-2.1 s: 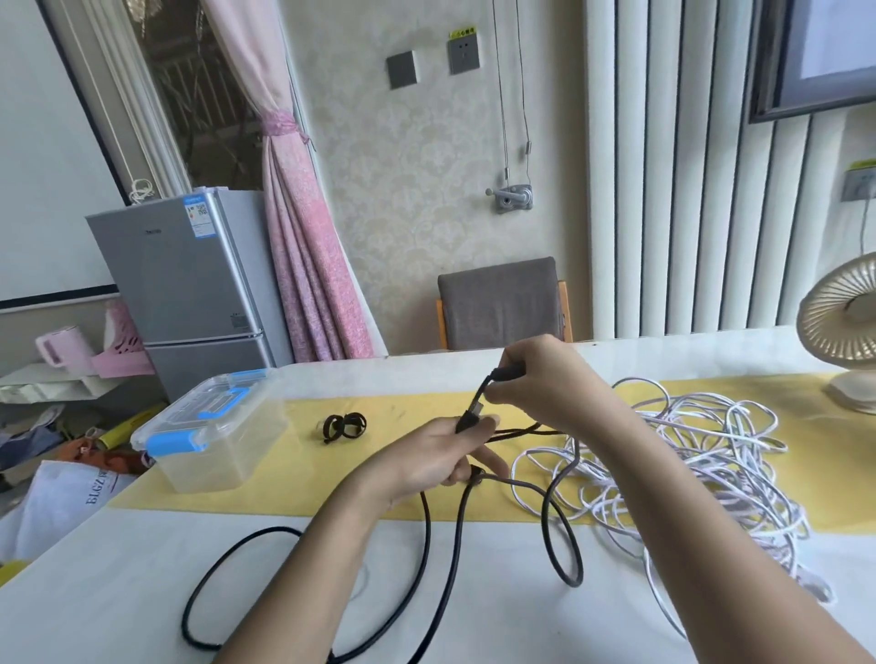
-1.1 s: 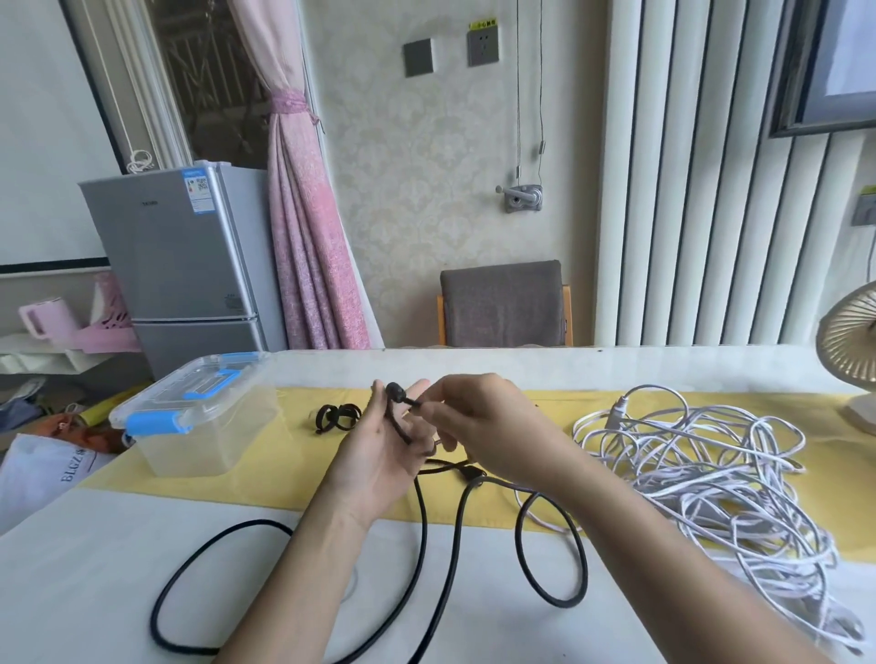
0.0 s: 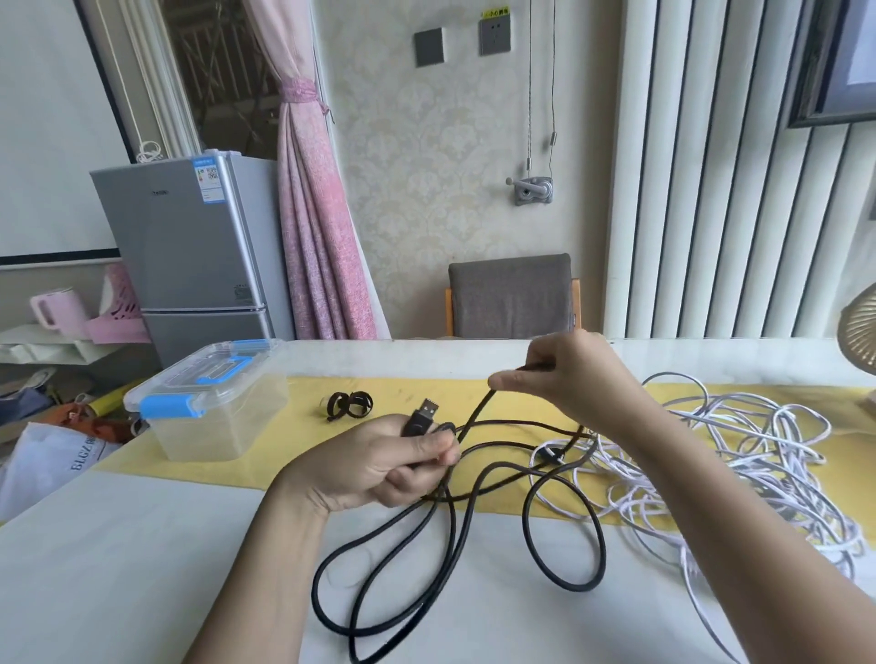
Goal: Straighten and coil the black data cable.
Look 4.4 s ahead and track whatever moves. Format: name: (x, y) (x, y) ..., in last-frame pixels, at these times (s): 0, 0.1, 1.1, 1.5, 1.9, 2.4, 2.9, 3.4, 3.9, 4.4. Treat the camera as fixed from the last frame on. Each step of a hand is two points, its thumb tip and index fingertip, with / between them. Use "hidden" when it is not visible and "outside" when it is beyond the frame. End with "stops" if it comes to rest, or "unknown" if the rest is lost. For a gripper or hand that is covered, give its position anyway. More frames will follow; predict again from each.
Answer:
black data cable: (458, 500) (462, 495) (449, 489) (422, 463) (443, 473) (466, 473) (444, 485) (408, 461) (444, 472) (466, 472)
left hand: (458, 430)/(452, 462) (466, 420)/(472, 455) (404, 360)/(422, 375) (352, 347)/(352, 370) (399, 377)/(379, 424) (452, 391)/(487, 437) (392, 361)/(449, 384) (356, 354)/(351, 373) (416, 423)/(406, 457) (419, 364)/(471, 413)
right hand: (488, 372)/(542, 386) (491, 343)/(521, 379) (412, 424)/(414, 423) (419, 467)/(440, 493) (493, 386)/(531, 409) (485, 343)/(464, 374) (413, 434)/(422, 436) (428, 488)/(435, 515) (480, 370)/(530, 393) (446, 368)/(438, 400)

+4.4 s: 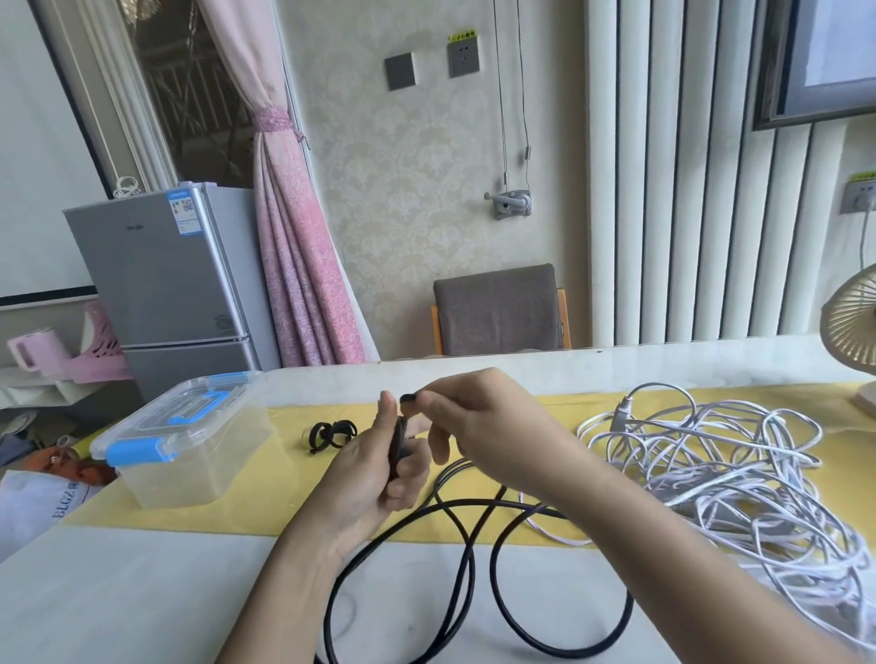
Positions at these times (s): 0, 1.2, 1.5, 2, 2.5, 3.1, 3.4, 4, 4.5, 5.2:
black data cable: (445, 507) (409, 497) (420, 498) (454, 527) (342, 498) (356, 511) (367, 486) (419, 517) (413, 489) (377, 447)
left hand: (390, 393)/(448, 441) (365, 426)/(391, 463) (399, 470)/(430, 521) (399, 392)/(421, 473) (232, 433)/(224, 431) (313, 388)/(301, 382) (372, 396)/(378, 387) (422, 494)/(399, 544) (383, 391)/(432, 457) (370, 390)/(394, 390)
right hand: (416, 397)/(411, 431) (449, 446)/(449, 446) (446, 420)/(487, 444) (411, 458)/(428, 471) (449, 378)/(440, 402) (528, 381)/(511, 378) (363, 560)/(368, 584) (467, 451)/(520, 450) (417, 411)/(427, 447) (374, 521)/(409, 565)

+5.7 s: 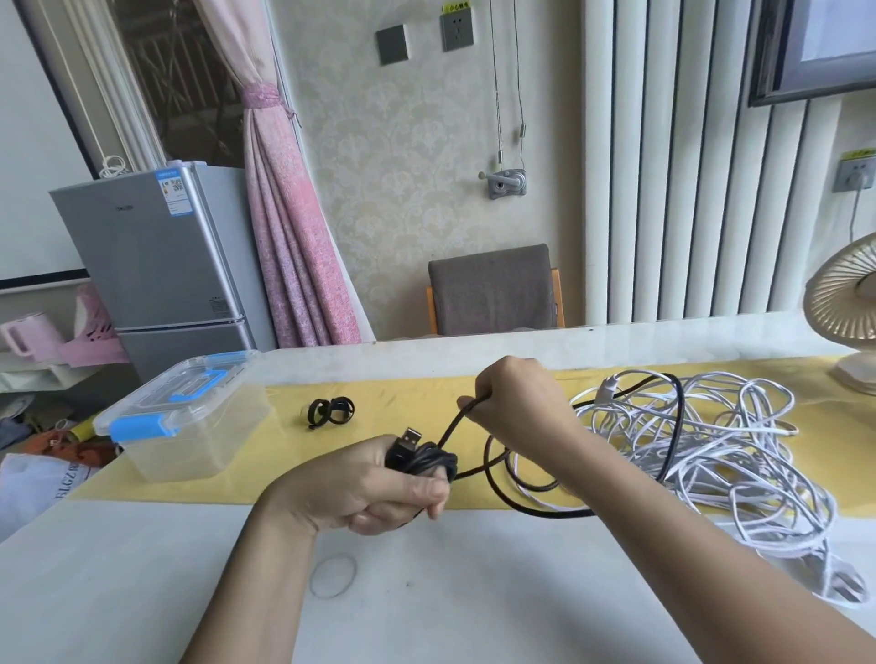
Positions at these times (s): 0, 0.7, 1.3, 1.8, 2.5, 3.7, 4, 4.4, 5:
black data cable: (427, 465) (407, 432) (346, 411) (402, 477) (401, 443) (419, 462) (434, 457) (390, 428) (403, 454)
left hand: (443, 491)/(424, 514) (428, 382)/(439, 441) (331, 370)/(339, 358) (388, 442)/(371, 480) (374, 356)/(395, 415) (451, 470)/(433, 465) (455, 392)/(456, 436) (398, 362)/(429, 368) (411, 435)/(470, 418)
right hand: (460, 397)/(492, 412) (448, 362)/(486, 382) (406, 521)/(409, 555) (509, 374)/(529, 400) (394, 429)/(402, 461) (492, 393)/(496, 410) (448, 380)/(455, 410) (396, 440)/(411, 467) (480, 431)/(522, 444)

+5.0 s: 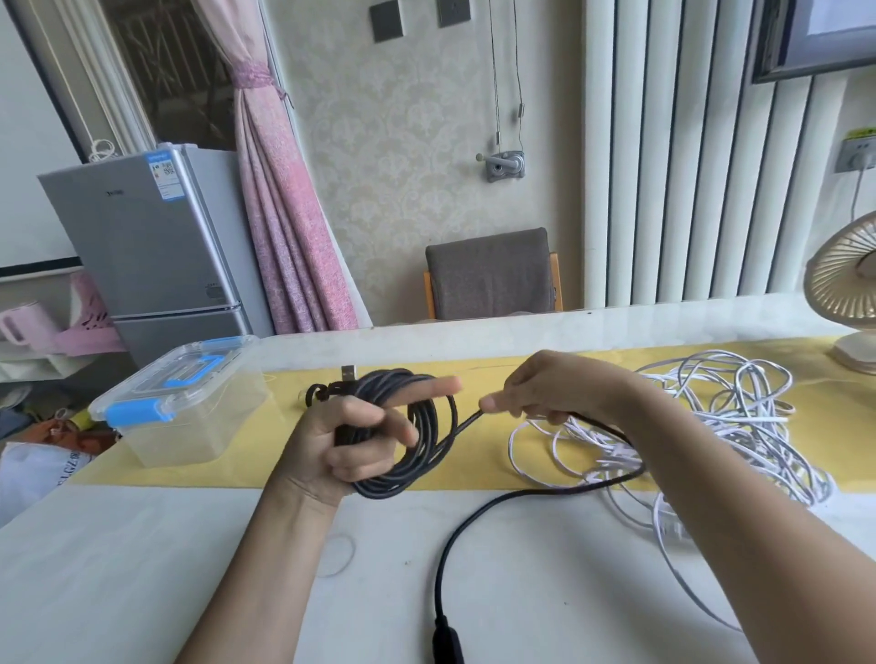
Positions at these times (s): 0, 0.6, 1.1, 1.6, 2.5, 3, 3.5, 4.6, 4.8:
black data cable: (400, 434) (400, 422) (338, 404) (380, 440) (408, 422) (353, 397) (397, 409) (481, 417) (486, 468)
left hand: (407, 415)/(467, 398) (382, 353)/(412, 376) (319, 356)/(319, 356) (378, 409)/(445, 394) (390, 354)/(439, 376) (351, 372)/(383, 344) (396, 394)/(405, 376) (460, 420)/(450, 365) (480, 466)/(478, 446)
right hand: (477, 411)/(519, 423) (465, 312)/(453, 360) (378, 506)/(371, 526) (460, 452)/(473, 466) (433, 322)/(450, 352) (411, 476)/(389, 489) (445, 418)/(443, 413) (467, 382)/(429, 365) (462, 445)/(418, 445)

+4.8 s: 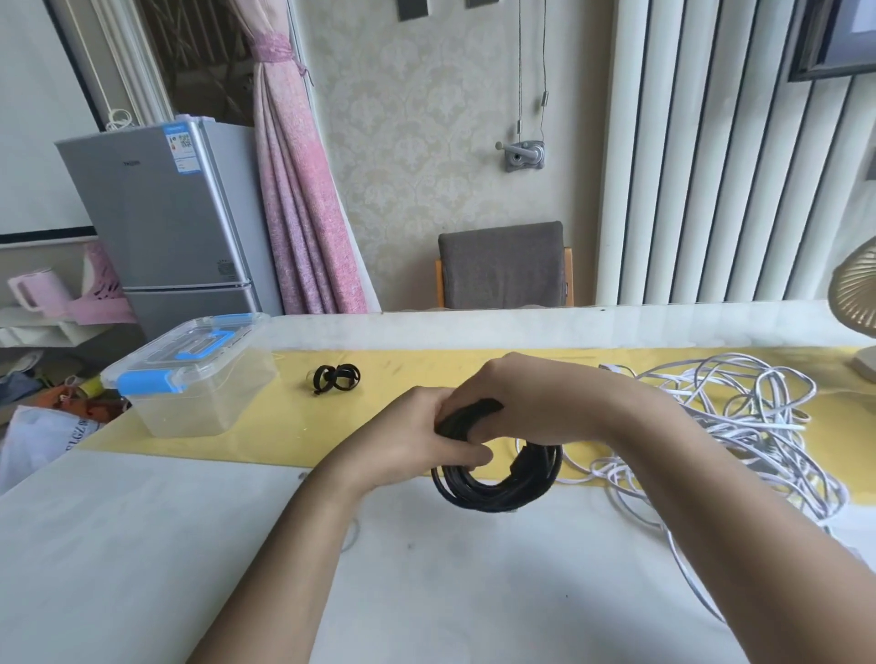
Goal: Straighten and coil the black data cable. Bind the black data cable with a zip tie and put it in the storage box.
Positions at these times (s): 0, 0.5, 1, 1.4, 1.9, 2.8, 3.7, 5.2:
black data cable: (495, 459) (429, 378) (329, 390) (224, 357) (240, 358) (265, 370) (333, 382) (364, 421)
bunch of black cable ties: (335, 378) (335, 378) (335, 378) (320, 384) (347, 390) (385, 422) stops
yellow cable tie: hidden hidden hidden hidden hidden (355, 364) (388, 349) hidden
left hand: (490, 456)/(489, 436) (424, 362)/(417, 392) (319, 366)/(315, 393) (203, 340)/(209, 357) (223, 350)/(239, 375) (262, 369)/(257, 379) (319, 364)/(313, 389) (354, 367)/(370, 388)
right hand: (472, 434)/(429, 431) (441, 333)/(443, 338) (342, 339)/(342, 359) (305, 370)/(315, 375) (332, 393)/(332, 385) (351, 355)/(348, 363) (390, 347)/(373, 367) (372, 390)/(373, 368)

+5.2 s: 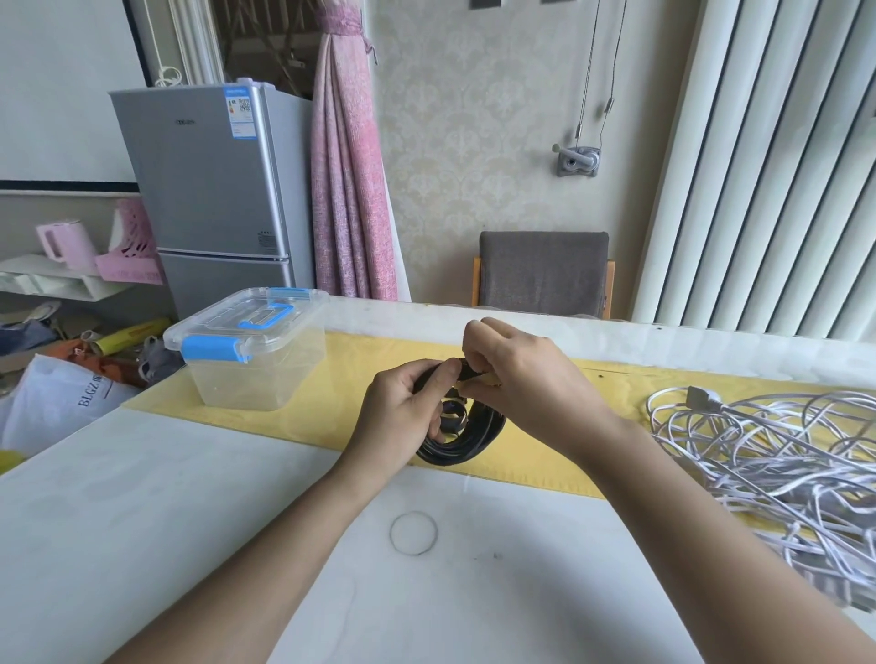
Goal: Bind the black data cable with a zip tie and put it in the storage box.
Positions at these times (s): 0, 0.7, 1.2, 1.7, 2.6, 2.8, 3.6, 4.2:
yellow cable tie: hidden (451, 334) (463, 349) (470, 342) (461, 381) (464, 383) (466, 374) (460, 383)
left hand: (452, 359)/(463, 382) (459, 362)/(468, 369) (461, 368)/(476, 383) (463, 366)/(472, 358) (459, 358)/(471, 388) (462, 377)/(471, 405) (462, 371)/(479, 391) (457, 376)/(458, 409)
right hand: (467, 385)/(481, 362) (464, 385)/(455, 346) (454, 407)/(450, 357) (461, 392)/(470, 368) (472, 377)/(457, 375) (466, 373)/(468, 368) (475, 359)/(474, 347) (465, 366)/(447, 354)

